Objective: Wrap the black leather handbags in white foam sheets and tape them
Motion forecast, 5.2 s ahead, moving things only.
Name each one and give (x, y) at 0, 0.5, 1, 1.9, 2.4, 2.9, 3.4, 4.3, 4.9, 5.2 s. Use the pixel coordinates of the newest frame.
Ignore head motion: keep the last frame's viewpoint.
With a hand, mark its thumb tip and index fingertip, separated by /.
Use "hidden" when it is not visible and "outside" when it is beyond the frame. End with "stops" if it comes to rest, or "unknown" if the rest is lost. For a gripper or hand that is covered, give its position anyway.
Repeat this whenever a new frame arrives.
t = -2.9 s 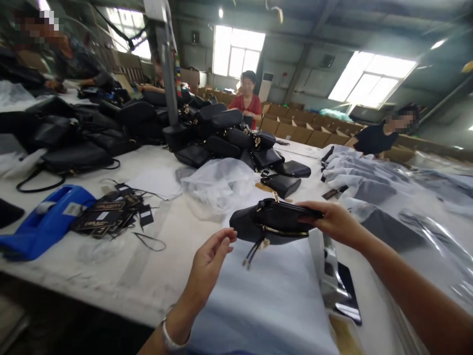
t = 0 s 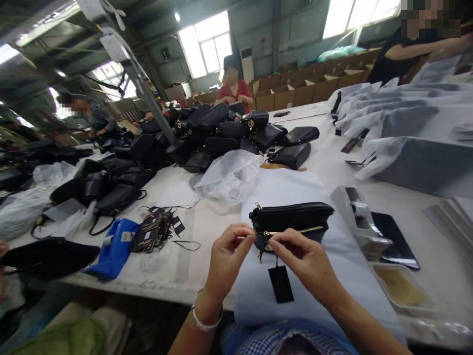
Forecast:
black leather handbag with gold zipper: (292, 225) (289, 223) (297, 232) (302, 232) (303, 232) (307, 232) (310, 231) stops
black hang tag with string: (281, 284) (297, 272) (310, 262) hidden hidden hidden (317, 323) (315, 316) (311, 306) (312, 306)
left hand: (251, 235)/(252, 233) (260, 222)/(256, 216) (270, 238)/(262, 228) (275, 249)/(271, 241) (272, 245)/(273, 242) (258, 245)/(260, 246) (270, 250)/(273, 250) (279, 249)/(279, 245) (282, 247)/(283, 244) (281, 247)/(283, 243)
right hand: (270, 241)/(268, 243) (272, 211)/(273, 205) unknown

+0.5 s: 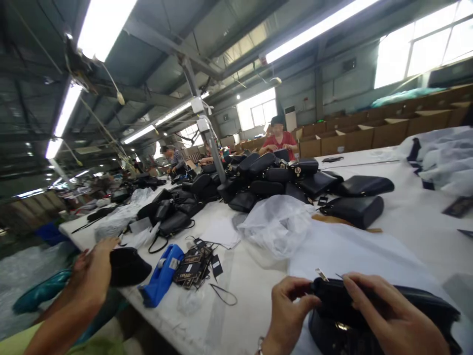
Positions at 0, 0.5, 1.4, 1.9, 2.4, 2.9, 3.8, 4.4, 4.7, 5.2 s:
black leather handbag with gold zipper: (377, 320) (397, 343) (409, 348) (412, 349) (420, 353) (429, 353) outside (431, 353) (434, 352) (429, 354)
left hand: (329, 302)/(320, 290) (348, 334)/(331, 311) outside/(348, 342) (353, 349)/(353, 344) (330, 339)/(333, 341) outside outside outside outside/(375, 354) outside/(367, 347)

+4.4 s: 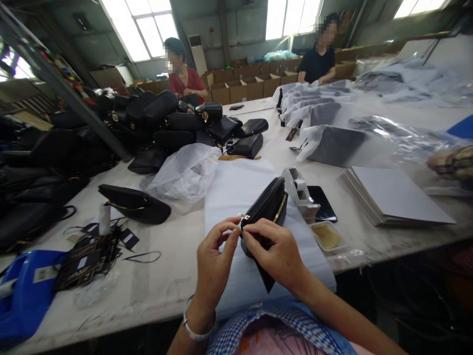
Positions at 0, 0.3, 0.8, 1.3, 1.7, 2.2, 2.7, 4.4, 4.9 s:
black leather handbag with gold zipper: (265, 210) (266, 209) (265, 211) (264, 212) (263, 211) (263, 214) (263, 214) (255, 222) (249, 236)
black hang tag with string: (267, 277) (267, 277) (272, 278) (268, 273) (274, 272) (275, 262) (284, 238) hidden hidden
left hand: (239, 231)/(240, 229) (239, 232)/(241, 227) (234, 233)/(237, 227) (235, 233)/(238, 231) (234, 231)/(237, 233) (222, 234)/(216, 214) (217, 233)/(225, 222) (222, 262)/(242, 238) (223, 251)/(241, 228)
right hand: (246, 233)/(241, 234) (245, 234)/(240, 235) (245, 232)/(240, 233) (242, 233)/(239, 235) (246, 228)/(244, 230) (271, 262)/(267, 229) (290, 240)/(294, 224) (238, 247)/(235, 212) unknown

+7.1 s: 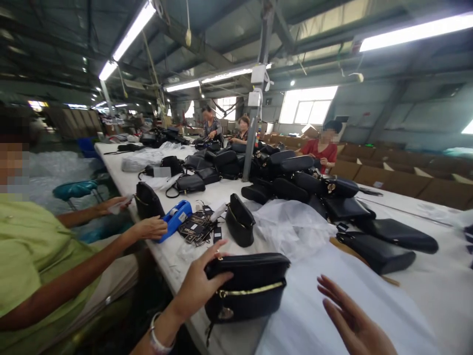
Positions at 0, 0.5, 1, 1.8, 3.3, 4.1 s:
black leather handbag with gold zipper: (248, 286) (214, 243) (220, 236) (217, 231) stops
black hang tag with string: hidden (177, 256) (183, 248) stops
black leather handbag with wrapped strap: (240, 221) (240, 218) (254, 209) outside (368, 341) (365, 348)
white foam sheet: (336, 306) (336, 306) (336, 306) (336, 306) (336, 306) outside
left hand: (230, 273)/(225, 241) (201, 232)/(208, 215) (204, 223)/(210, 206) (313, 328)/(332, 283) outside/(358, 337) (332, 354)/(355, 333)
right hand: (324, 300)/(321, 276) (239, 208)/(246, 204) (264, 204)/(263, 207) outside/(418, 352) outside (365, 268)/(361, 260)

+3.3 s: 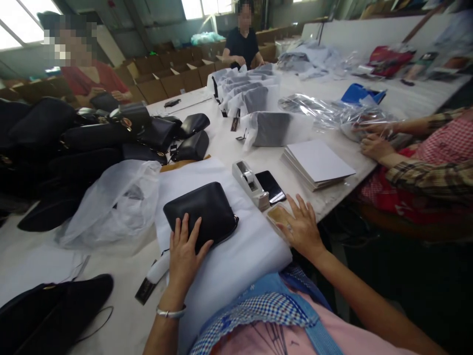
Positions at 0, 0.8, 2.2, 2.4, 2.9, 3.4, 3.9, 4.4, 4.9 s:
white foam sheet: (218, 237) (223, 229) (195, 199) (195, 200) (196, 199) (203, 206) (205, 203) (203, 198) (208, 201)
left hand: (209, 238)/(201, 218) (204, 239)/(199, 218) (176, 218)/(185, 219) (182, 226)/(190, 223) (164, 226)/(176, 212) (161, 243)/(175, 225) (169, 246)/(176, 233) (212, 227)/(200, 215) (204, 240)/(197, 223)
right hand: (277, 222)/(278, 209) (190, 168)/(186, 165) (207, 200)/(183, 197) (210, 200)/(194, 205) (221, 185)/(219, 191) (237, 198)/(227, 196) (203, 231)/(187, 217) unknown

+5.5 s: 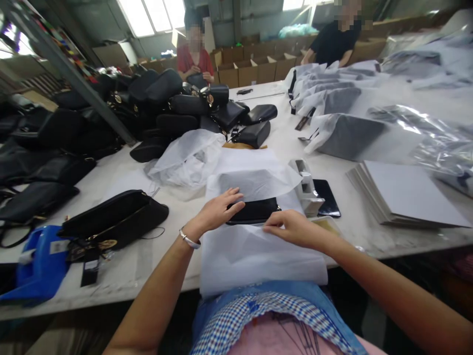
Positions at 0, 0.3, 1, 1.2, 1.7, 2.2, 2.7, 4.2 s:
left hand: (243, 203)/(244, 196) (245, 210)/(244, 197) (228, 202)/(240, 196) (230, 196)/(235, 195) (234, 185)/(233, 185) (248, 200)/(254, 189) stops
right hand: (265, 228)/(264, 232) (258, 195)/(262, 201) (273, 194)/(266, 193) (272, 189)/(267, 189) (263, 181)/(268, 183) (270, 176)/(271, 173) (315, 189)/(314, 193) (276, 183)/(279, 188)

